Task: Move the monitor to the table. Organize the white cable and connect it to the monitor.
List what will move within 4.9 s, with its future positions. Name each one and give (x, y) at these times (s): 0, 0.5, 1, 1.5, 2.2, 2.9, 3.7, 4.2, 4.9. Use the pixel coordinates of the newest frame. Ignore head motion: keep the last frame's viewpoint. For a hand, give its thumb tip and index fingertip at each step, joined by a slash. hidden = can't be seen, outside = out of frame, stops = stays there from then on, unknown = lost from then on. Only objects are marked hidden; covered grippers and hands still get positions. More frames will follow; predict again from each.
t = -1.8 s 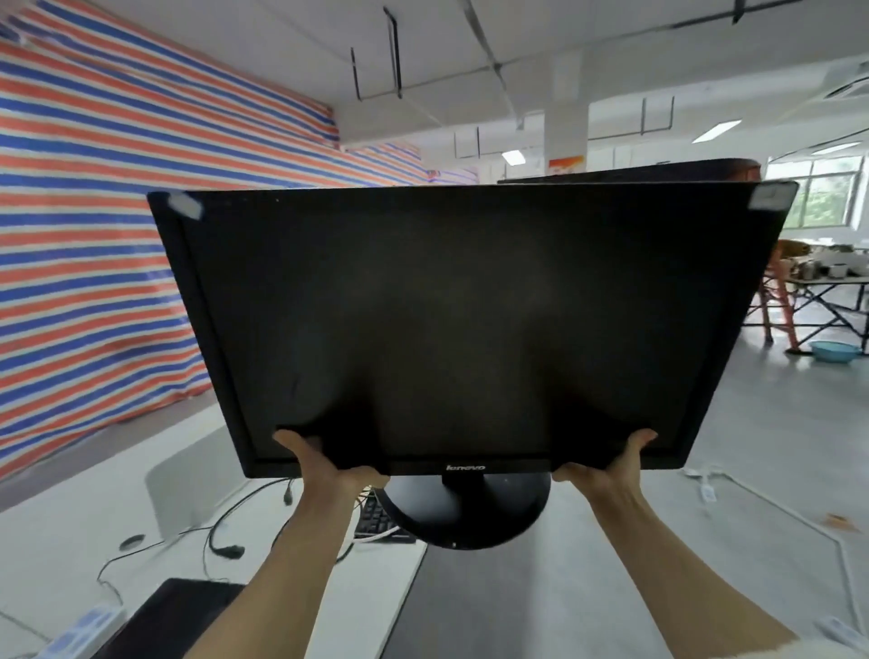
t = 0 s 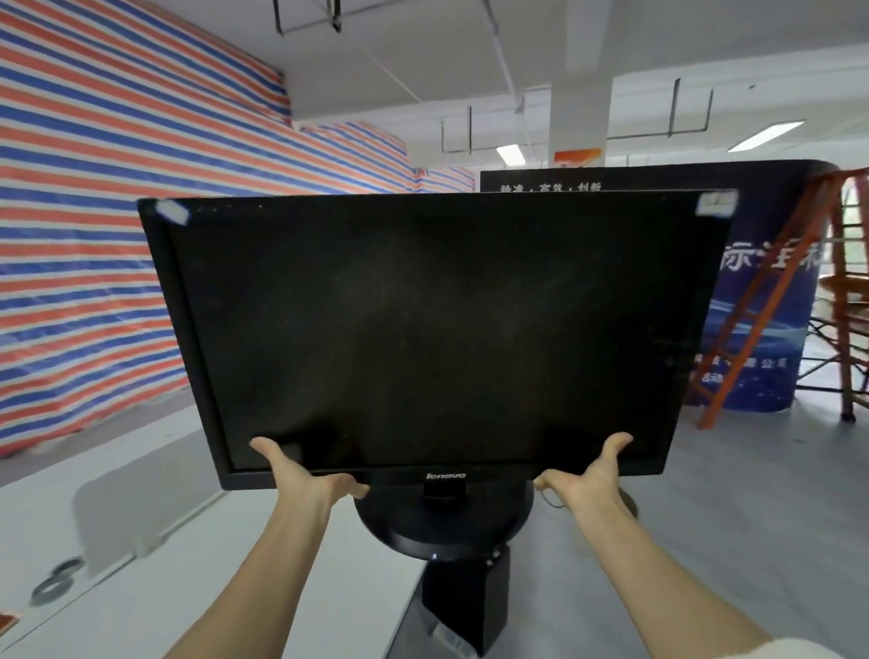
black Lenovo monitor: (441, 347) (445, 309) (385, 311) (343, 335) (285, 386) (271, 401) (327, 370) hidden hidden
left hand: (249, 422)/(313, 447) (339, 353)/(363, 381) (316, 348)/(326, 368) (294, 387)/(291, 412) (229, 456)/(237, 471) (217, 471)/(227, 477) (293, 469)/(266, 486) unknown
right hand: (612, 426)/(604, 466) (536, 348)/(537, 370) (454, 335)/(438, 348) (392, 347)/(374, 356) (341, 387)/(322, 404) (327, 401)/(312, 416) (318, 446)/(315, 452) outside unknown

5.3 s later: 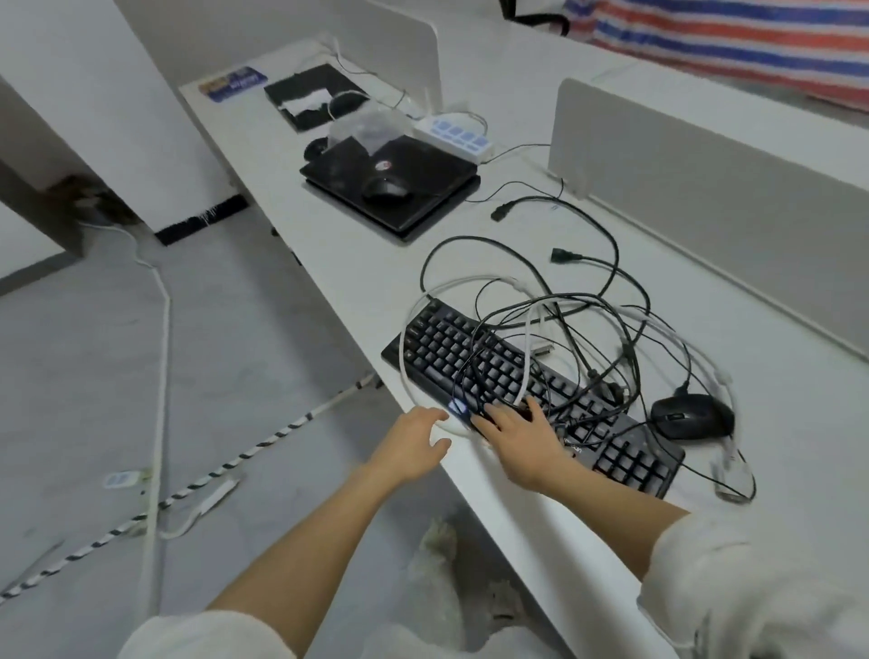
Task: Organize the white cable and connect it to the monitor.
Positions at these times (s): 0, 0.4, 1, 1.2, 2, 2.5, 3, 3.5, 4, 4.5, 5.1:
white video cable: (523, 347) (525, 321) (737, 24) outside outside (815, 104) (803, 180) (829, 280) (831, 296) (821, 250) (781, 332)
left hand: (446, 436)/(443, 411) (480, 353)/(486, 320) outside outside (788, 127)/(812, 122) outside (795, 38)/(815, 57) (705, 243)/(719, 255) (755, 178)/(758, 183) (685, 269)/(705, 243) (690, 231)/(692, 219)
right hand: (504, 444)/(476, 408) (507, 341)/(511, 326) (808, 5)/outside (759, 42)/(783, 20) outside outside/(856, 106) (808, 171)/(783, 178) outside (816, 270)/(808, 251) outside outside

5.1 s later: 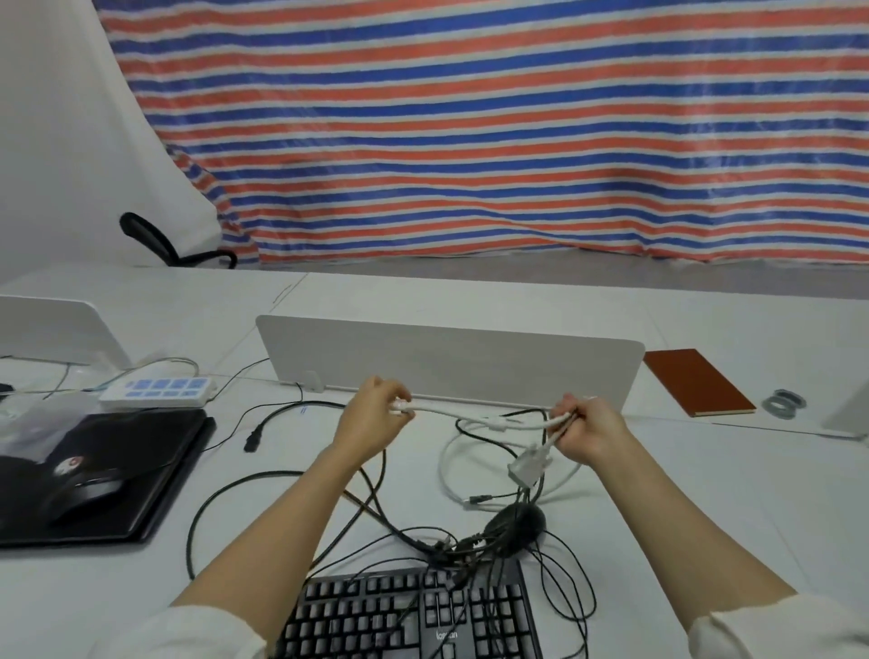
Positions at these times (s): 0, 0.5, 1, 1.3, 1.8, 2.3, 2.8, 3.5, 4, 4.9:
white video cable: (502, 435) (546, 321) (596, 380) (805, 511) outside outside outside outside outside outside
left hand: (414, 408)/(410, 398) (440, 438)/(432, 406) (554, 367)/(496, 278) (784, 458)/(771, 424) outside outside outside outside outside outside
right hand: (562, 409)/(573, 401) (547, 315)/(534, 329) (676, 332)/(656, 341) outside outside outside outside outside outside outside

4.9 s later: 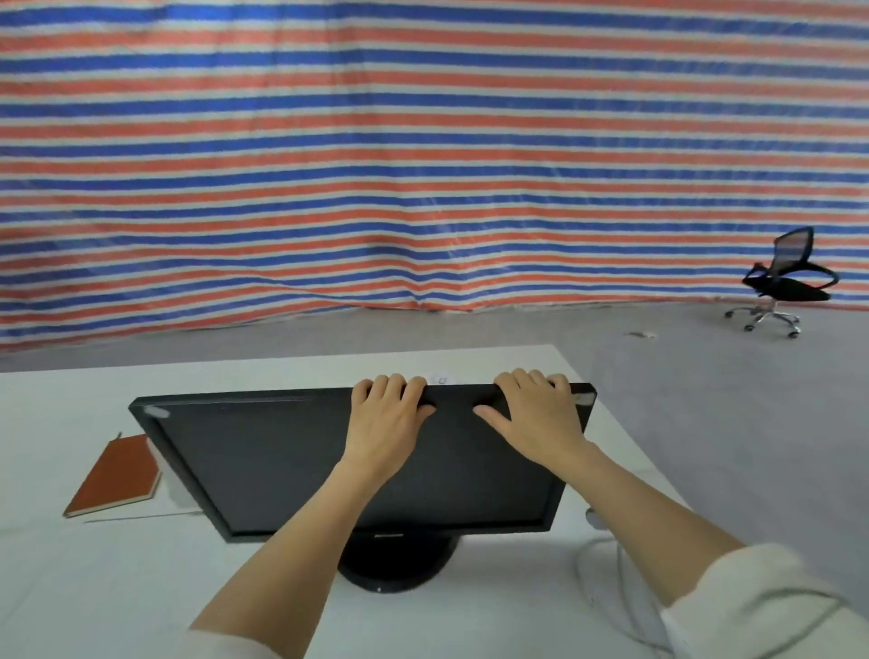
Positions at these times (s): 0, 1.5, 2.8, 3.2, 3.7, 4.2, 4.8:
black Lenovo monitor: (380, 465) outside outside outside stops
white video cable: (622, 584) (622, 584) (622, 584) (622, 584) (666, 594) (625, 594) (425, 585)
left hand: (425, 411)/(413, 398) outside outside outside/(568, 652) outside/(565, 653) (450, 528)/(459, 519) (287, 514)/(304, 525)
right hand: (476, 401)/(495, 380) outside outside outside (655, 631)/(674, 635) (526, 496)/(523, 501) (367, 548)/(362, 549)

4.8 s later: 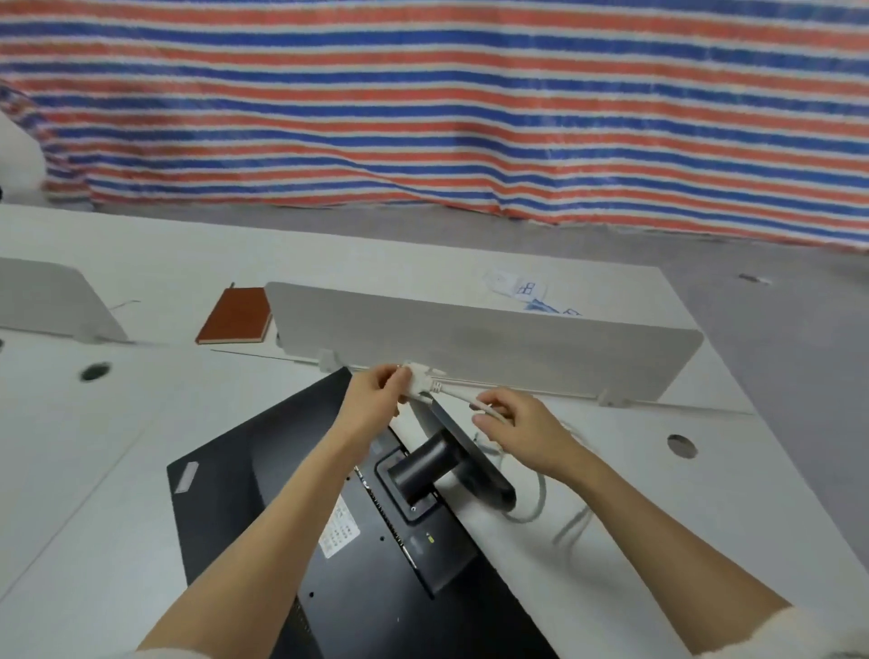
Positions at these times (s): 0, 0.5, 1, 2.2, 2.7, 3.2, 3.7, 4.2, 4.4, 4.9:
white video cable: (516, 455) (523, 385) (528, 426) (524, 420) (520, 422) (518, 420) stops
left hand: (403, 365)/(417, 378) (340, 361)/(357, 372) (353, 420)/(361, 424) (318, 460)/(307, 439) (317, 460)/(309, 445) (322, 461)/(304, 444) (325, 458)/(292, 446) stops
right hand: (476, 409)/(470, 409) (560, 333)/(561, 349) (487, 378)/(477, 353) (371, 448)/(361, 428) (387, 447)/(351, 438) (367, 458)/(351, 443) stops

